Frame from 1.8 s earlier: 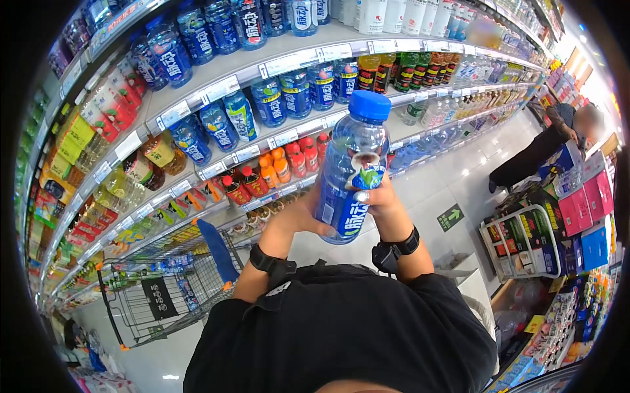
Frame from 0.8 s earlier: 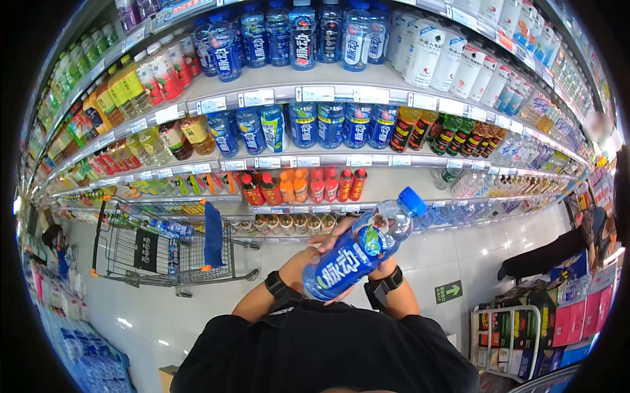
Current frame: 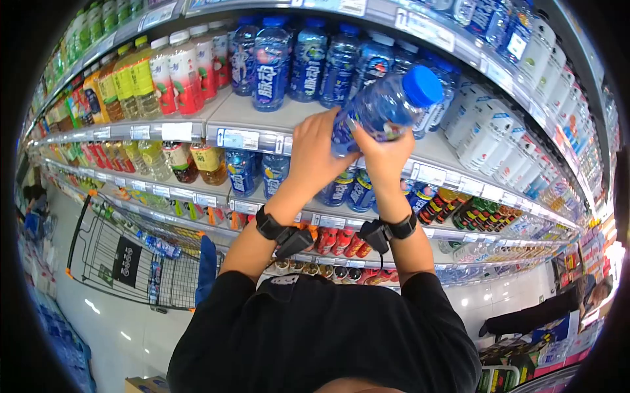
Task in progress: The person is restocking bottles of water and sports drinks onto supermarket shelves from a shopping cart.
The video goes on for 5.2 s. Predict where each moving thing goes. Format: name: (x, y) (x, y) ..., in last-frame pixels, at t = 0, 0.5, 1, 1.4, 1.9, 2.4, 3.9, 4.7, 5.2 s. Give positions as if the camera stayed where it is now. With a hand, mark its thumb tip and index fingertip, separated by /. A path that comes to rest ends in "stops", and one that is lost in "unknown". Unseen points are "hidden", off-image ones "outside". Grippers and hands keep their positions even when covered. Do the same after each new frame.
blue-capped sports drink bottle with coconut label: (384, 110) (320, 70) (333, 73) (320, 69) (302, 66) (300, 60) (297, 72) stops
left hand: (354, 153)/(337, 109) (317, 116)/(292, 88) (333, 122)/(306, 100) (321, 110)/(304, 79) (299, 105)/(282, 77) (296, 104)/(279, 81) (184, 369)/(189, 371) (129, 280)/(134, 282) (148, 284)/(150, 278)
right hand: (352, 126)/(379, 107) (299, 81)/(328, 74) (319, 97)/(349, 87) (317, 99)/(341, 76) (300, 93)/(322, 71) (300, 91)/(318, 68) (153, 352)/(152, 351) (162, 276)/(162, 279) (170, 277)/(173, 280)

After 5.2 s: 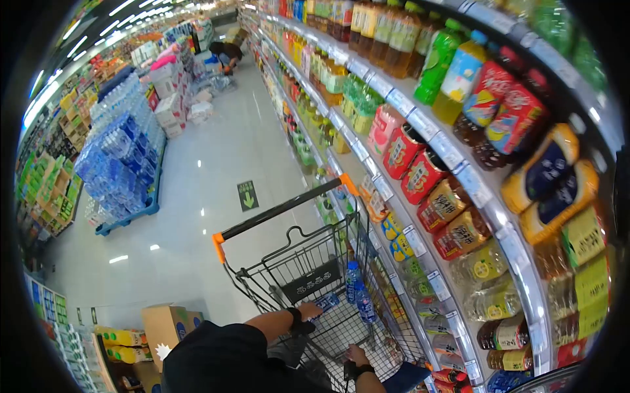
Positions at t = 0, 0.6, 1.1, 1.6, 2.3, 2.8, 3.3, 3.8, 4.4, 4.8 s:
dark-label sports drink bottle with pale blue cap: (325, 303) (325, 303) (325, 305) (330, 310) outside hidden hidden hidden hidden hidden
left hand: (315, 321)/(319, 313) (309, 320)/(306, 319) (315, 316)/(308, 310) (330, 318)/(327, 322) outside unknown
right hand: (349, 344)/(348, 348) (315, 330)/(320, 331) (316, 312)/(319, 316) (327, 319)/(325, 319) outside unknown

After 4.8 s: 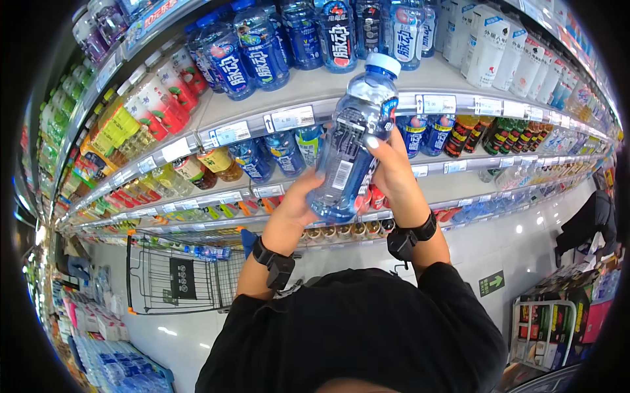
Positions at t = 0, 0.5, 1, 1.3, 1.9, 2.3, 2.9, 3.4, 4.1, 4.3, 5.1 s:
dark-label sports drink bottle with pale blue cap: (354, 140) (399, 125) (384, 31) (369, 29) (371, 30) (373, 29) (378, 30) stops
dark-label sports drink bottle with pale blue cap: (337, 32) (337, 32) (334, 24) (336, 24) (337, 26) (337, 29) (335, 35) (327, 36) (328, 33) (328, 33) (320, 33)
left hand: (317, 173)/(351, 163) (349, 152)/(347, 122) (347, 60)/(315, 30) (350, 54)/(313, 26) (348, 55)/(312, 26) (349, 58)/(314, 27) (344, 62)/(311, 31) (339, 67)/(303, 36) (338, 68)/(301, 35) (337, 68)/(300, 35) (330, 68)/(293, 34)
right hand: (364, 146)/(355, 111) (372, 156)/(389, 105) (365, 34)/(385, 22) (353, 40)/(381, 27) (355, 43)/(393, 30) (361, 41)/(395, 27) (368, 39)/(400, 27) (373, 40)/(399, 27) (363, 49)/(400, 27) (364, 48)/(402, 28) (374, 46)/(402, 27)

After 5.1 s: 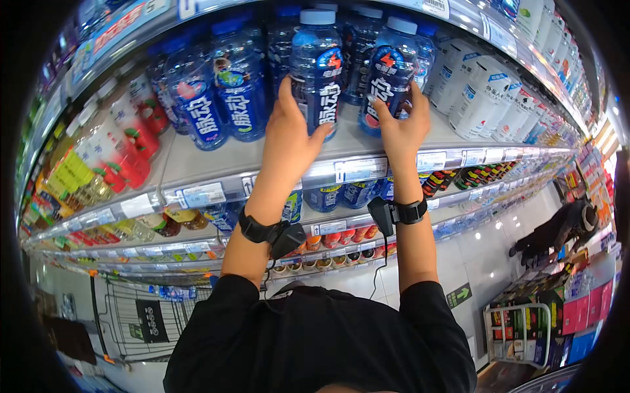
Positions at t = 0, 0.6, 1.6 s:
dark-label sports drink bottle with pale blue cap: (389, 79) (377, 74) (374, 71)
dark-label sports drink bottle with pale blue cap: (316, 77) (295, 81) (301, 76)
left hand: (326, 125)/(287, 78) (302, 132)/(267, 81) (296, 137)/(273, 85)
right hand: (377, 100)/(412, 81) (371, 98)/(398, 77) (362, 99)/(400, 76)

